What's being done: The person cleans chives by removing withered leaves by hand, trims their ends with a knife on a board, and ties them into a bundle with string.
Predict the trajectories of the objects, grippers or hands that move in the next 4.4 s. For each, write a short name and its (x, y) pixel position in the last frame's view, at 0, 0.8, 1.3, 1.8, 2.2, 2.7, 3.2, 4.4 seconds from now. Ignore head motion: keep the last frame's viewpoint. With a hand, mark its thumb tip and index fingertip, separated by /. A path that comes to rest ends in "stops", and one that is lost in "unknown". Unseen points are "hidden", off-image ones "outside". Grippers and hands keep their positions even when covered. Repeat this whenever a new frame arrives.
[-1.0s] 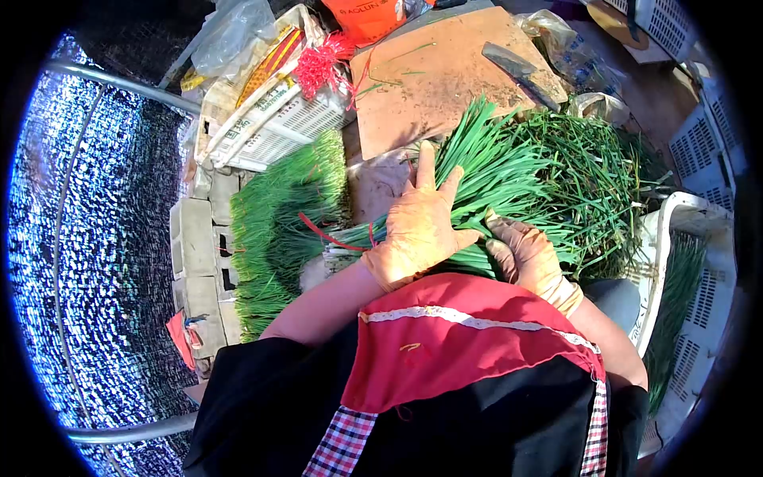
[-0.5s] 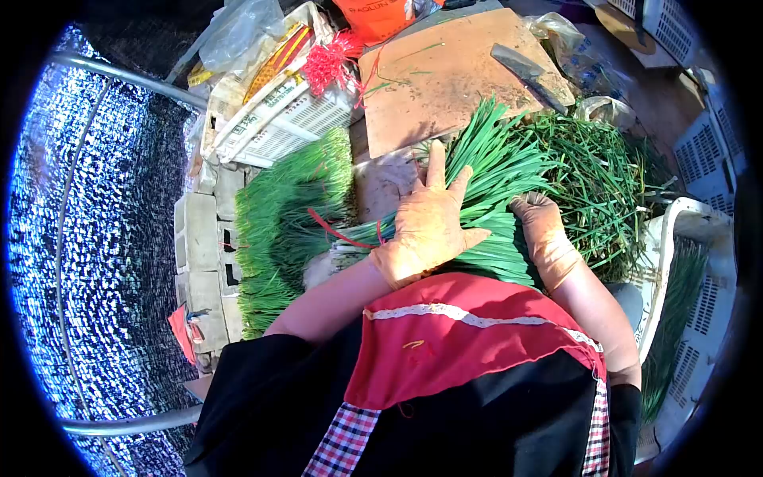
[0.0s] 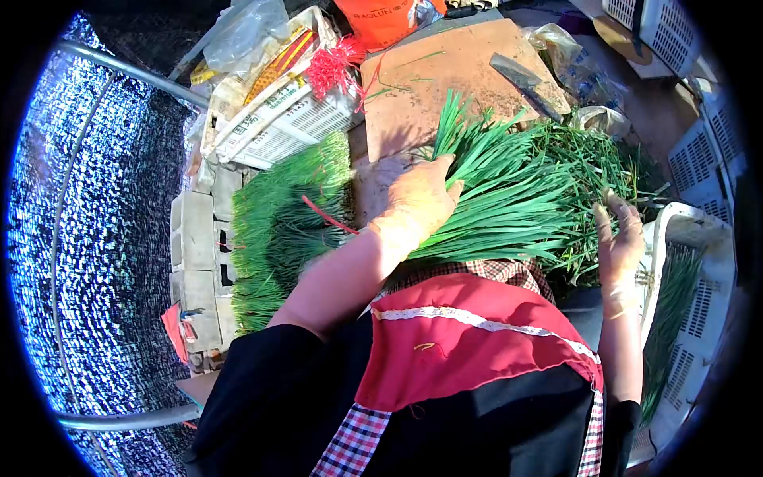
bunch of chives tied with red string: (475, 198) (465, 199) (476, 204) (481, 206) (475, 202) (475, 180) (464, 186) (466, 182)
left hand: (460, 184)/(446, 159) (444, 229)/(417, 140) (446, 266)/(438, 171) (454, 262)/(436, 170) (444, 223)/(432, 169) (430, 194)/(415, 159) (424, 188)/(407, 157) (431, 189)/(411, 155)
right hand: (586, 210)/(602, 197) (486, 254)/(467, 209) (591, 228)/(603, 206) (630, 219)/(634, 207) (612, 215)/(617, 192) (463, 260)/(457, 217) (504, 201)/(510, 181) (499, 199)/(504, 192)

